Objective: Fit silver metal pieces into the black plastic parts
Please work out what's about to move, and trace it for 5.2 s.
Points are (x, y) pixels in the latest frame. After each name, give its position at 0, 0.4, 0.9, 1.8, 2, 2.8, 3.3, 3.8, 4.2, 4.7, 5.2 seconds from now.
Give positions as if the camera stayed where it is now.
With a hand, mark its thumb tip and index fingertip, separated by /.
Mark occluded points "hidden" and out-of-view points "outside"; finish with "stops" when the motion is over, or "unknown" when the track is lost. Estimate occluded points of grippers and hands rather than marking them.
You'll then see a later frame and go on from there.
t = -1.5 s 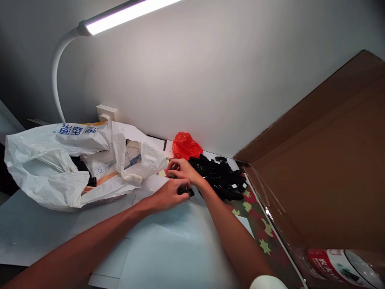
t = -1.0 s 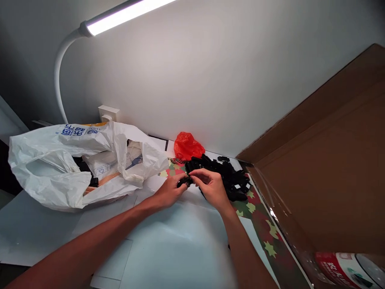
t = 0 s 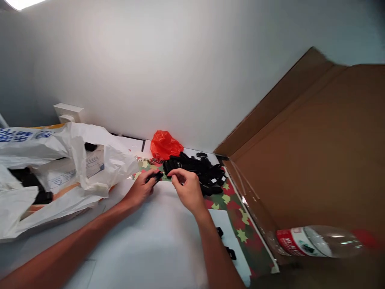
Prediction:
black plastic part: (155, 177) (153, 176) (153, 178) (154, 179) (157, 182) (157, 180) (157, 181) (158, 183) stops
small silver metal piece: (163, 174) (162, 173) (163, 175) (165, 178) (166, 179) (165, 179) (165, 179) (165, 180) (164, 182) (163, 182) hidden
left hand: (159, 177)/(161, 177) (158, 175)/(158, 178) (157, 177)/(159, 180) (158, 179)/(160, 182) (161, 182)/(163, 183) (159, 182)/(163, 182) (158, 183)/(163, 183) (159, 186)/(160, 189) (159, 187)/(158, 191) stops
right hand: (173, 176)/(167, 177) (167, 174)/(163, 174) (170, 177)/(170, 181) (169, 178)/(167, 179) (169, 178)/(167, 180) (168, 179)/(166, 184) (168, 179)/(165, 183) (166, 180)/(167, 183) (164, 182)/(167, 186) (164, 182)/(166, 186) (164, 184)/(163, 187)

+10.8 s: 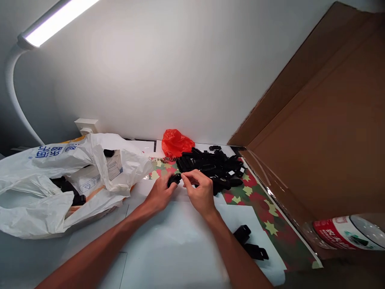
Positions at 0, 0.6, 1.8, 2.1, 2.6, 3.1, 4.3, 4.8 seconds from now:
left hand: (175, 183)/(176, 185) (176, 184)/(176, 186) (176, 184)/(182, 187) (176, 184)/(180, 186) (176, 184)/(180, 188) (176, 183)/(180, 188) (177, 188)/(185, 188) (176, 188)/(185, 186)

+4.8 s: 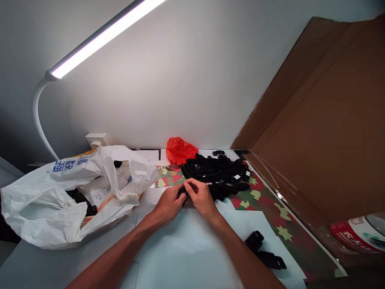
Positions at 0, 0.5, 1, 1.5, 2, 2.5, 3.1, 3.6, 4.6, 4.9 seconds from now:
black plastic part: (182, 191) (183, 192) (183, 187) (179, 180) (180, 186) stops
left hand: (184, 194)/(192, 192) (184, 194)/(192, 193) (182, 191)/(185, 190) (178, 184)/(178, 179) (188, 183)/(186, 183) (187, 182)/(185, 184) (187, 181)/(185, 183) (188, 181)/(185, 183) (189, 183)/(179, 187) (190, 189)/(179, 189)
right hand: (184, 183)/(182, 188) (185, 182)/(182, 188) (189, 179)/(186, 179) (184, 183)/(188, 180) (186, 180)/(184, 179) (188, 180)/(182, 179) (187, 181)/(182, 179) (187, 181)/(182, 179) (187, 181)/(183, 180) (187, 181)/(186, 187)

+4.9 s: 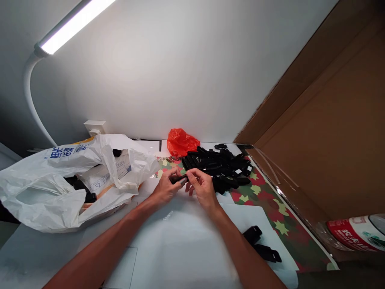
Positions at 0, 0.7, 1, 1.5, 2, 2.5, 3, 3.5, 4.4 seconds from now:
left hand: (189, 181)/(178, 181) (193, 186)/(187, 188) (190, 186)/(188, 187) (186, 184)/(185, 186) (186, 184)/(184, 187) (185, 185)/(183, 188) (185, 185)/(183, 189) (185, 185)/(184, 191) (185, 187)/(185, 192)
right hand: (187, 172)/(185, 179) (185, 175)/(191, 187) (185, 175)/(192, 188) (186, 175)/(195, 187) (185, 177)/(193, 190) stops

